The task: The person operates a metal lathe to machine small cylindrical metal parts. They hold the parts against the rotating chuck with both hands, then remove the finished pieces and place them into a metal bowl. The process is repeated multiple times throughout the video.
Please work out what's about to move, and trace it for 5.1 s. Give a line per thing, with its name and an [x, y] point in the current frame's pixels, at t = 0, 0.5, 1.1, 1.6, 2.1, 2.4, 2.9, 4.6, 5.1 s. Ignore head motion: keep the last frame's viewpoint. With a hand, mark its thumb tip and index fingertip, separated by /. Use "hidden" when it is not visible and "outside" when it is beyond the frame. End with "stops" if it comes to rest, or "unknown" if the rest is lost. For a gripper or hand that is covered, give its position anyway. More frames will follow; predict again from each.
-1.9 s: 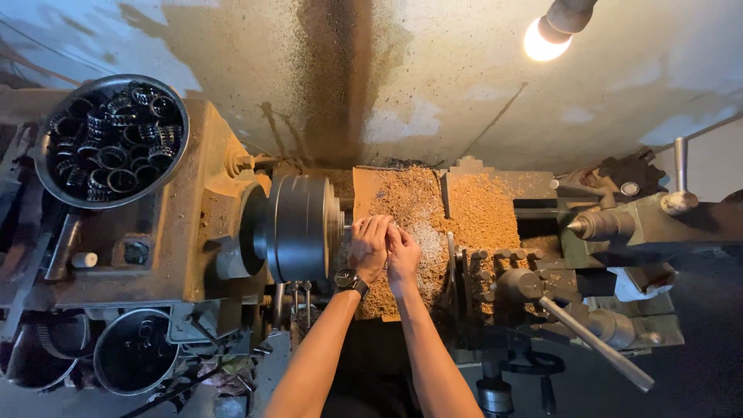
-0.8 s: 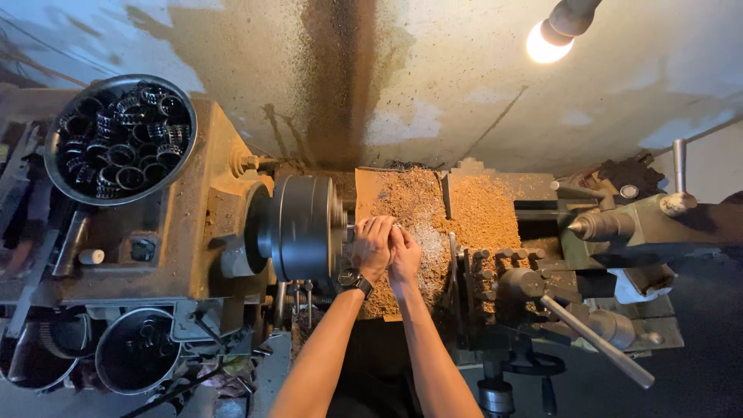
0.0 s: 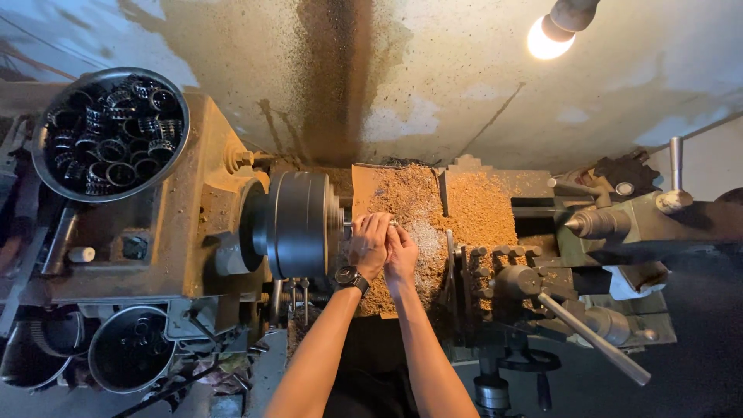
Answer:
small slotted metal ring: [394, 224] hidden hidden hidden [394, 224] [400, 243] [415, 284] [28, 417] hidden
left hand: [389, 226]/[390, 213] [390, 226]/[390, 214] [388, 224]/[389, 213] [388, 227]/[389, 215] [387, 226]/[390, 215] [386, 241]/[388, 219] [391, 295]/[394, 284] [24, 398]/outside [12, 158]/outside
right hand: [393, 226]/[388, 221] [394, 224]/[387, 224] [392, 222]/[386, 224] [392, 225]/[385, 226] [393, 225]/[388, 224] [400, 220]/[392, 229] [407, 292]/[421, 268] unknown

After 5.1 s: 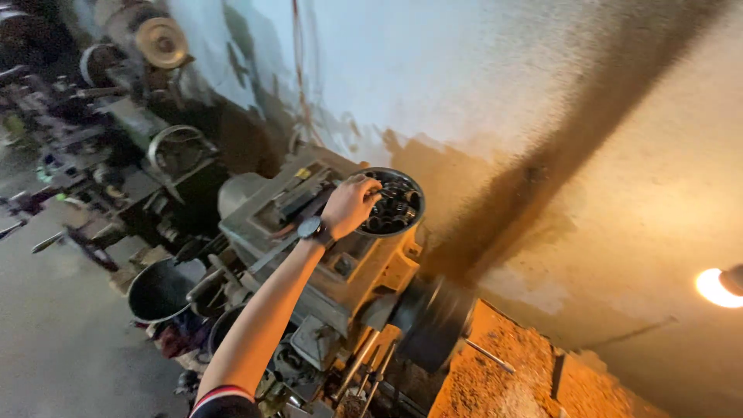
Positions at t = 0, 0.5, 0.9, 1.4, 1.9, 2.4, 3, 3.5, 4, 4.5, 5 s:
small slotted metal ring: hidden hidden outside outside hidden hidden hidden hidden hidden [521, 380] [522, 379]
left hand: [375, 196]/[373, 187] [434, 241]/[438, 236] outside outside/[508, 412] [516, 387]/[523, 373] [520, 383]/[525, 371] stops

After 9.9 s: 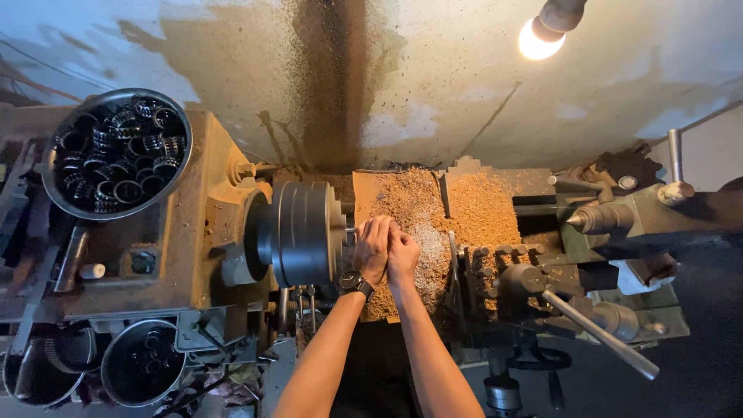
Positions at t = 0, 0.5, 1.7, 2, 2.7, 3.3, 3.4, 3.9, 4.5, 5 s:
small slotted metal ring: hidden [396, 225] [414, 285] [409, 296] [401, 294] [395, 229] [396, 228] stops
left hand: [389, 230]/[390, 216] [391, 232]/[392, 219] [388, 299]/[391, 290] [390, 303]/[399, 297] [401, 298]/[398, 286] [392, 235]/[393, 219] [394, 233]/[395, 221] stops
right hand: [396, 225]/[387, 231] [397, 227]/[388, 229] [407, 290]/[420, 270] [403, 306]/[416, 282] [401, 302]/[406, 281] [393, 230]/[392, 221] [395, 232]/[393, 222] [399, 231]/[393, 226] stops

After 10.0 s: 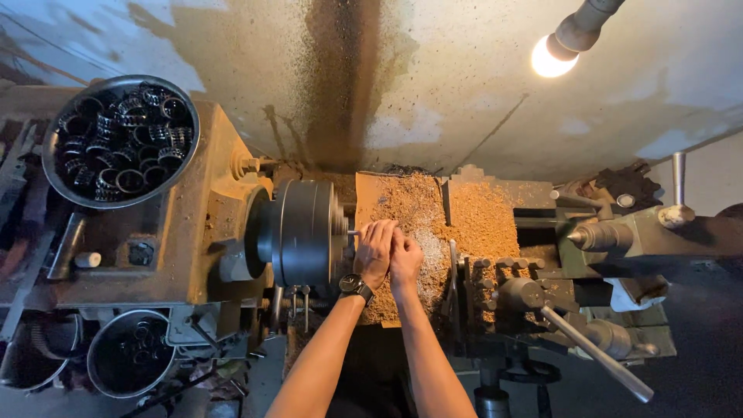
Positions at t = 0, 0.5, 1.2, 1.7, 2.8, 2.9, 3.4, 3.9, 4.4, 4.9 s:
small slotted metal ring: hidden hidden hidden hidden [436, 290] [435, 294] [383, 300] [129, 402] hidden hidden
left hand: [392, 234]/[393, 221] [393, 234]/[394, 221] [393, 235]/[394, 221] [393, 234]/[393, 220] [407, 302]/[409, 293] [411, 304]/[414, 293] [378, 317]/[379, 308] [146, 395]/[128, 396] [76, 415]/[64, 417] [57, 212]/[54, 204]
right hand: [399, 230]/[391, 235] [397, 228]/[390, 239] [399, 231]/[390, 232] [398, 229]/[389, 234] [428, 298]/[443, 277] [427, 304]/[445, 281] [389, 320]/[406, 285] [388, 306]/[384, 275] [372, 302]/[369, 285] [386, 295]/[377, 279]

